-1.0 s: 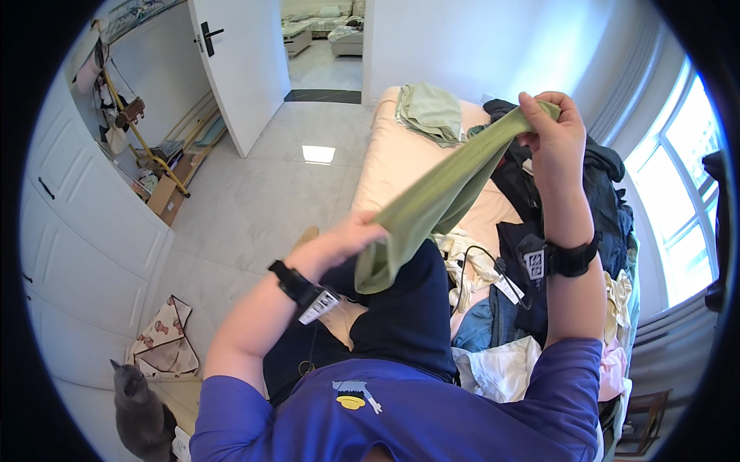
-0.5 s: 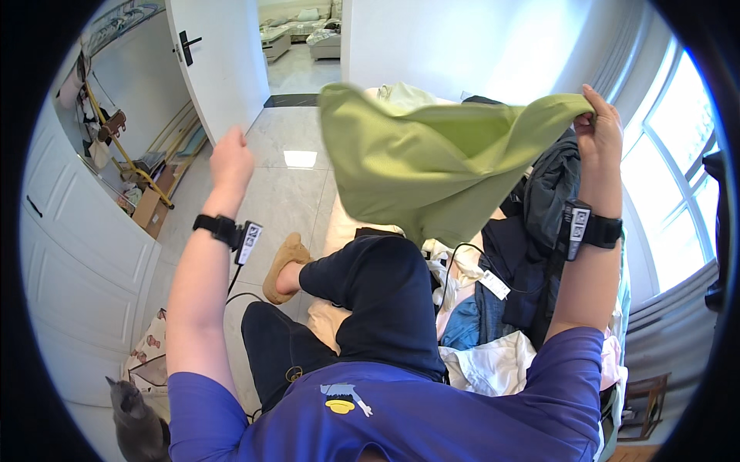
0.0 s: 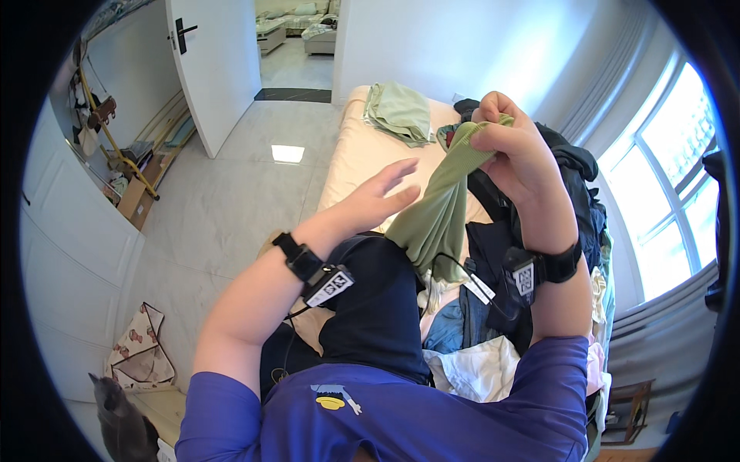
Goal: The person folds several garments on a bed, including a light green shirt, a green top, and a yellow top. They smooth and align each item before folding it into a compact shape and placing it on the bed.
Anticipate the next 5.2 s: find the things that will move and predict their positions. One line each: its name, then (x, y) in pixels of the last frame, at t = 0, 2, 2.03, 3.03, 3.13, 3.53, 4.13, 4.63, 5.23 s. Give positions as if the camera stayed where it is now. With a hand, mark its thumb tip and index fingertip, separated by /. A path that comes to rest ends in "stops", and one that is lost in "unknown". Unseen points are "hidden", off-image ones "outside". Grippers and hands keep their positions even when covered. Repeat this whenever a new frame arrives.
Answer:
green ribbed tank top: (442, 210) (393, 284) (391, 284) (389, 268) (393, 270) (395, 271) (400, 273) (394, 279) (396, 284)
left hand: (419, 192)/(416, 163) (315, 283)/(309, 267) (312, 284)/(308, 269) (276, 273)/(280, 281) (232, 285)/(237, 288) (97, 374)/(93, 375) (98, 389)/(99, 398) (107, 386)/(97, 390) (103, 392)/(101, 410)
right hand: (471, 134)/(494, 119) (498, 263)/(494, 259) (497, 264)/(493, 260) (470, 288)/(466, 276) (470, 288)/(467, 277) (458, 293)/(452, 283) (452, 285)/(451, 281) (448, 275)/(449, 273) (450, 260)/(458, 245)

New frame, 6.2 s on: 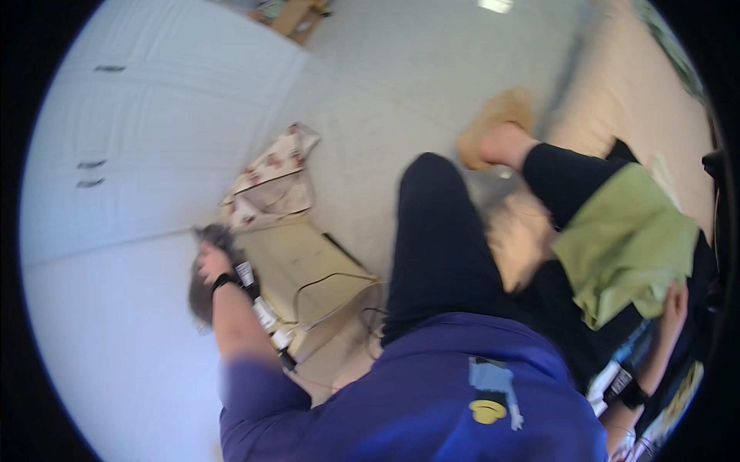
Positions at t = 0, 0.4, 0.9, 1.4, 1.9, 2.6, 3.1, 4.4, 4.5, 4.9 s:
green ribbed tank top: (627, 245) (624, 241) (627, 250) (623, 250) (625, 254) (619, 235) (623, 217) (660, 216) (673, 237) hidden
left hand: (207, 242)/(203, 250) (231, 215)/(229, 221) (538, 241)/(543, 220) (564, 224)/(567, 223) (611, 197)/(599, 210) (535, 226)/(544, 213) (536, 184)/(549, 182) (606, 86)/(619, 87) (608, 34)/(620, 28) unknown
right hand: (672, 286)/(672, 275) (663, 288)/(668, 274) (687, 336)/(685, 336) (638, 327)/(649, 302) (641, 317)/(659, 292) (649, 290)/(656, 282) (662, 299)/(659, 295) (686, 330)/(686, 324) (706, 334)/(705, 330) unknown

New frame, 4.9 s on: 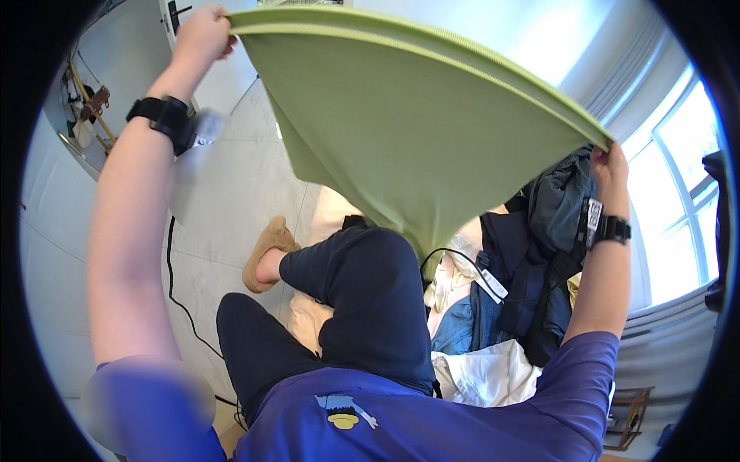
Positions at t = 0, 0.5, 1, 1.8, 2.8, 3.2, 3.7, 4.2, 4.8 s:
green ribbed tank top: (410, 121) (394, 77) (375, 135) (364, 274) (367, 294) (360, 296) (363, 298) (379, 192) (369, 288)
left hand: (221, 24)/(232, 22) outside (197, 21)/(209, 16) (159, 300)/(160, 301) (308, 274)/(308, 288) (287, 262)/(296, 258) (280, 261)/(290, 266) (206, 131)/(218, 135) (235, 319)/(239, 300)
right hand: (607, 138)/(605, 137) (624, 101)/(619, 98) (575, 94)/(567, 85) (569, 338)/(568, 336) (424, 290)/(420, 297) (414, 307)/(408, 307) (454, 287)/(444, 288) (564, 187)/(560, 182) (501, 338)/(492, 322)

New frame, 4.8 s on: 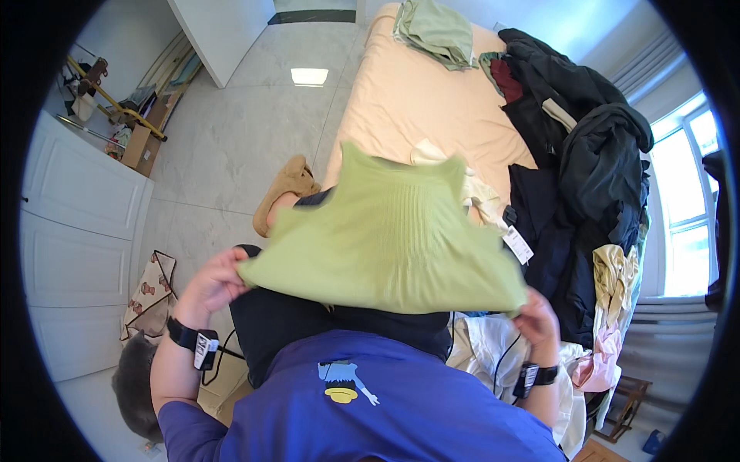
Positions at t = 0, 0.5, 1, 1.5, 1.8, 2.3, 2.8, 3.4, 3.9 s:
green ribbed tank top: (391, 240) (387, 245) (388, 244) (385, 170) (392, 91) (405, 80) (401, 225) (383, 273) (382, 274)
left hand: (240, 276)/(245, 254) (284, 275)/(296, 285) (256, 245)/(267, 252) (170, 125)/(186, 122) (139, 31)/(159, 23) (154, 2)/outside (177, 272)/(175, 273) (278, 324)/(275, 332) (275, 323)/(266, 305)
right hand: (527, 305)/(519, 286) (489, 288)/(473, 289) (529, 270)/(516, 267) (626, 202)/(617, 195) (665, 130)/(657, 139) (662, 107)/(656, 105) (615, 280)/(615, 287) (491, 326)/(489, 326) (496, 319)/(503, 314)

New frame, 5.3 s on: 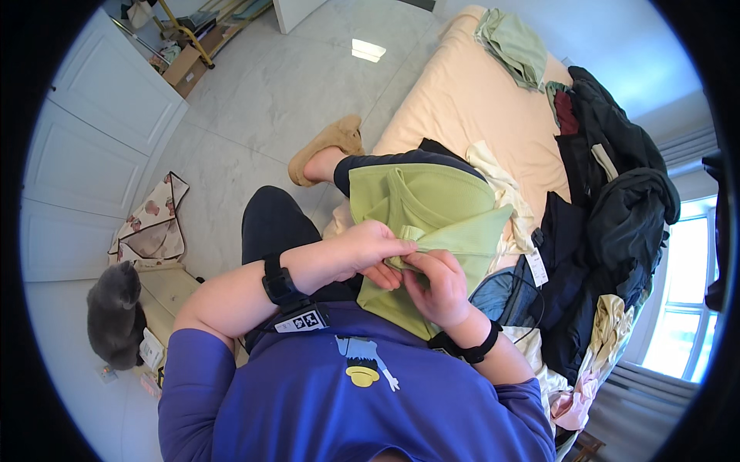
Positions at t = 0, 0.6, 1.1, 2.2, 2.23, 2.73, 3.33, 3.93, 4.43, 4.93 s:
green ribbed tank top: (425, 231) (430, 234) (425, 235) (425, 231) (425, 231) (424, 231) (424, 232) (425, 231) (463, 230) (517, 151)
left hand: (415, 246)/(406, 264) (416, 232)/(413, 247) (418, 256)/(413, 274) (416, 272)/(403, 281) (417, 275)/(403, 284) (409, 283)/(401, 289) (397, 280)/(390, 285) (427, 271)/(402, 284) (457, 188)/(454, 207) outside/(518, 41)
right hand: (408, 271)/(413, 258) (443, 285)/(449, 258) (448, 302)/(454, 281) (428, 288)/(428, 276) (429, 288)/(428, 276) (427, 287)/(425, 276) (419, 289)/(422, 282) (417, 285)/(424, 281) (477, 281)/(493, 266) (590, 241)/(591, 232)

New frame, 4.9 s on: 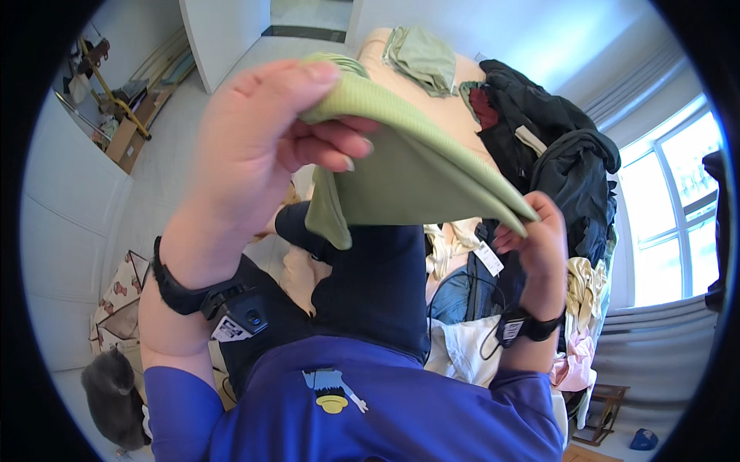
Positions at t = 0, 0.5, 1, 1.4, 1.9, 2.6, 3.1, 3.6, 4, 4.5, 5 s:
green ribbed tank top: (405, 167) (432, 124) (441, 169) (392, 229) (423, 223) (381, 259) (380, 259) (381, 258) (381, 253) (392, 242) (396, 252)
left hand: (319, 59)/(359, 87) (292, 18)/(307, 50) (309, 126)/(306, 148) (300, 223)/(276, 234) (315, 193)/(334, 186) (328, 317)/(338, 312) (333, 279)/(335, 279) (349, 214)/(358, 210) (348, 204)/(354, 196) (352, 192)/(352, 182) (343, 216)/(348, 207)
right hand: (516, 220)/(513, 211) (579, 129)/(570, 120) (571, 154)/(566, 137) (539, 246)/(537, 231) (550, 209)/(550, 197) (466, 308)/(470, 303) (439, 290)/(435, 274) (435, 216)/(427, 213) (441, 215)/(433, 209) (468, 203)/(471, 196) (480, 227)/(483, 218)

